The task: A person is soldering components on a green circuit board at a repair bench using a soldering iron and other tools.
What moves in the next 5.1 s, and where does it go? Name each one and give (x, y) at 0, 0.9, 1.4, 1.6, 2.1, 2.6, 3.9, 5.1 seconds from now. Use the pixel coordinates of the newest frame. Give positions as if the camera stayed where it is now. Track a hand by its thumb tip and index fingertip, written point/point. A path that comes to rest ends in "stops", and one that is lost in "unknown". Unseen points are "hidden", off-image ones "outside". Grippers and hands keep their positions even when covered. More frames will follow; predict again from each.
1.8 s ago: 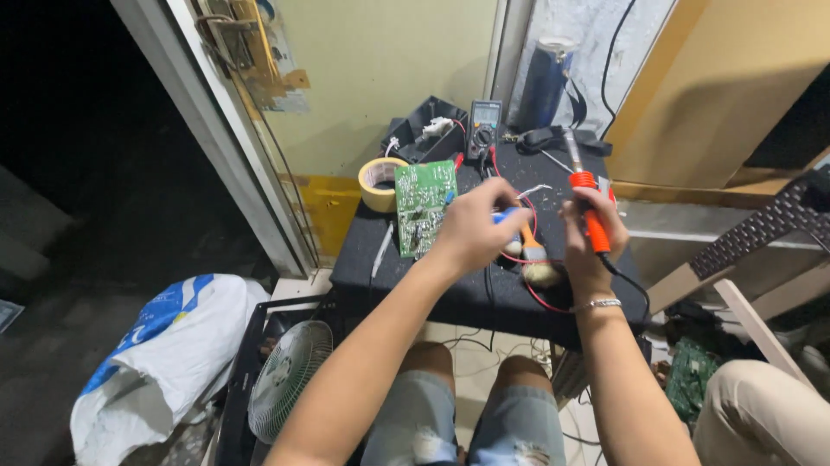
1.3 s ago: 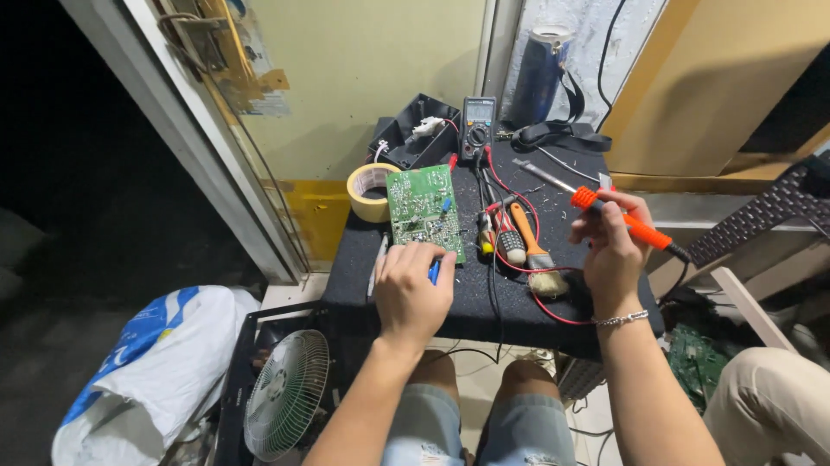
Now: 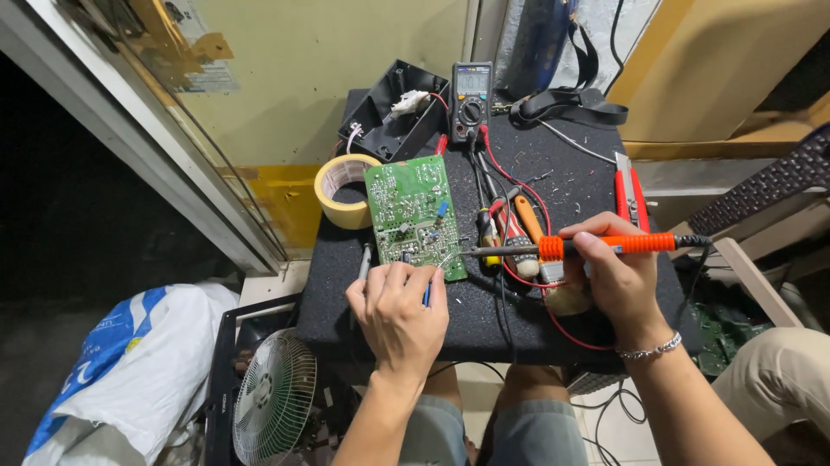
right hand: (581, 237)/(563, 234) (567, 249)/(555, 245) stops

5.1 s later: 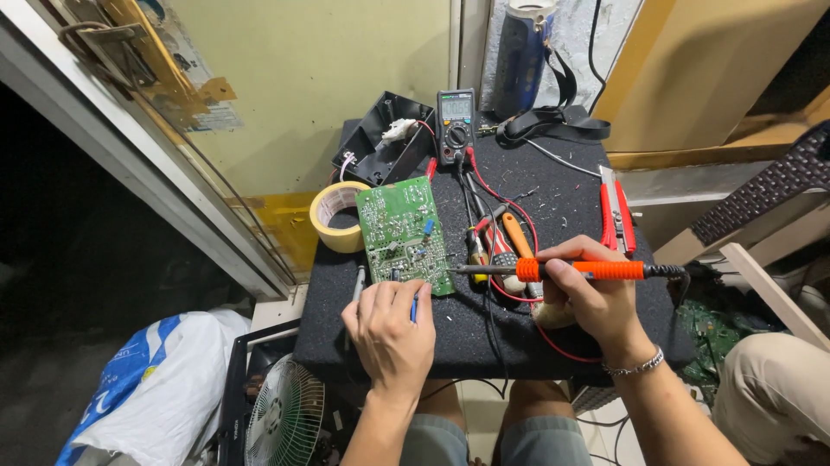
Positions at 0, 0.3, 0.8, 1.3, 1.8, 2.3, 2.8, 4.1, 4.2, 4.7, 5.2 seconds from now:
orange soldering iron: (560, 269) (575, 265) (596, 231) (589, 285) (593, 294) (559, 289) (553, 290) (548, 294) stops
blue solder wire spool: (414, 309) (407, 309) (436, 322) (399, 324) (408, 315) (417, 308) stops
left hand: (427, 288)/(423, 285) (420, 286)/(416, 284) (450, 300)/(447, 298) (414, 309)/(414, 309) (420, 299)/(418, 304) (421, 292)/(420, 301) stops
right hand: (552, 261)/(541, 261) (572, 257)/(554, 254) (600, 235)/(590, 219) (578, 298)/(581, 264) (608, 292)/(585, 280) (559, 275)/(550, 283) (549, 276)/(544, 275) (543, 286)/(542, 277) (547, 287)/(541, 286) stops

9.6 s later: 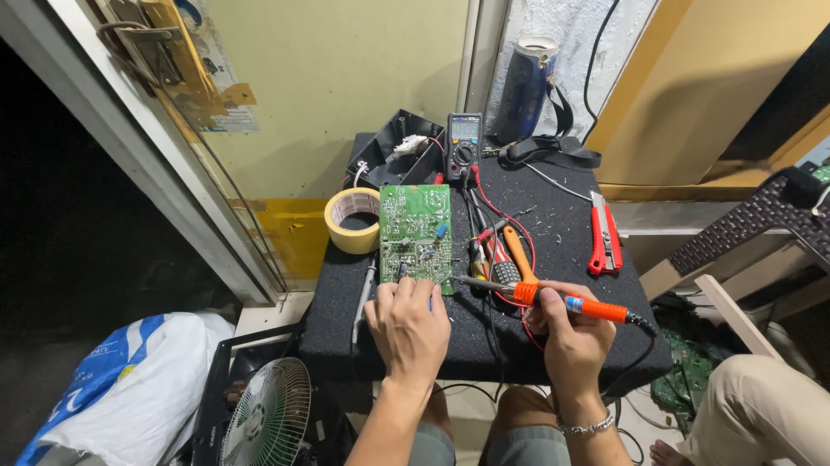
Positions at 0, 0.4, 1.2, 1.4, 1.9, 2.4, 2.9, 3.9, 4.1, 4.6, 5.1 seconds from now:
orange soldering iron: (549, 298) (547, 298) (548, 296) (552, 296) (546, 294) (547, 295) (546, 296) (546, 297) (545, 298) (562, 296) (568, 298)
blue solder wire spool: (431, 303) (431, 303) (430, 301) (430, 300) (428, 298) (430, 298) (432, 299) (431, 300) (428, 299) (414, 304) (414, 308)
right hand: (548, 289)/(541, 288) (549, 290)/(541, 288) (547, 289)/(541, 288) (554, 287)/(546, 284) (548, 286)/(541, 284) (547, 287)/(539, 286) (548, 289)/(541, 287) (545, 290)/(539, 286) (546, 291)/(540, 288) (568, 289)/(558, 285) (575, 292)/(564, 288)

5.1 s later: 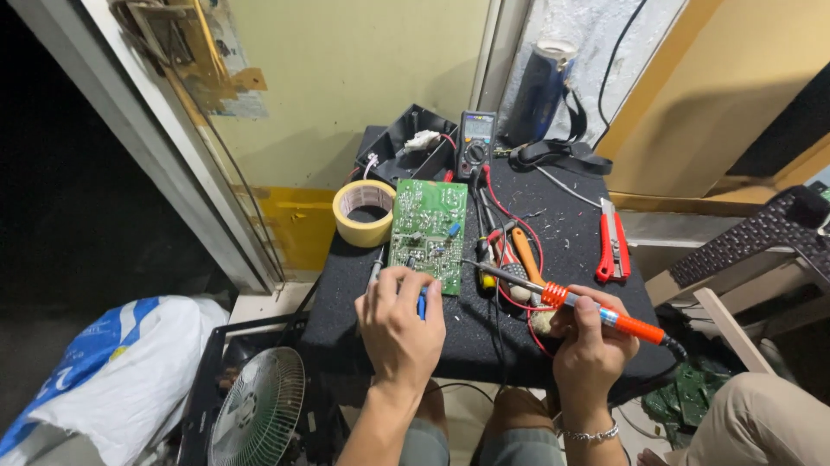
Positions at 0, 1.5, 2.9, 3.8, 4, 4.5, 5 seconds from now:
orange soldering iron: (577, 303) (567, 305) (555, 319) stops
left hand: (435, 284)/(430, 284) (448, 298)/(442, 290) (437, 286)/(436, 288) stops
right hand: (584, 297)/(574, 292) (578, 317)/(567, 293) (562, 308)/(552, 315) stops

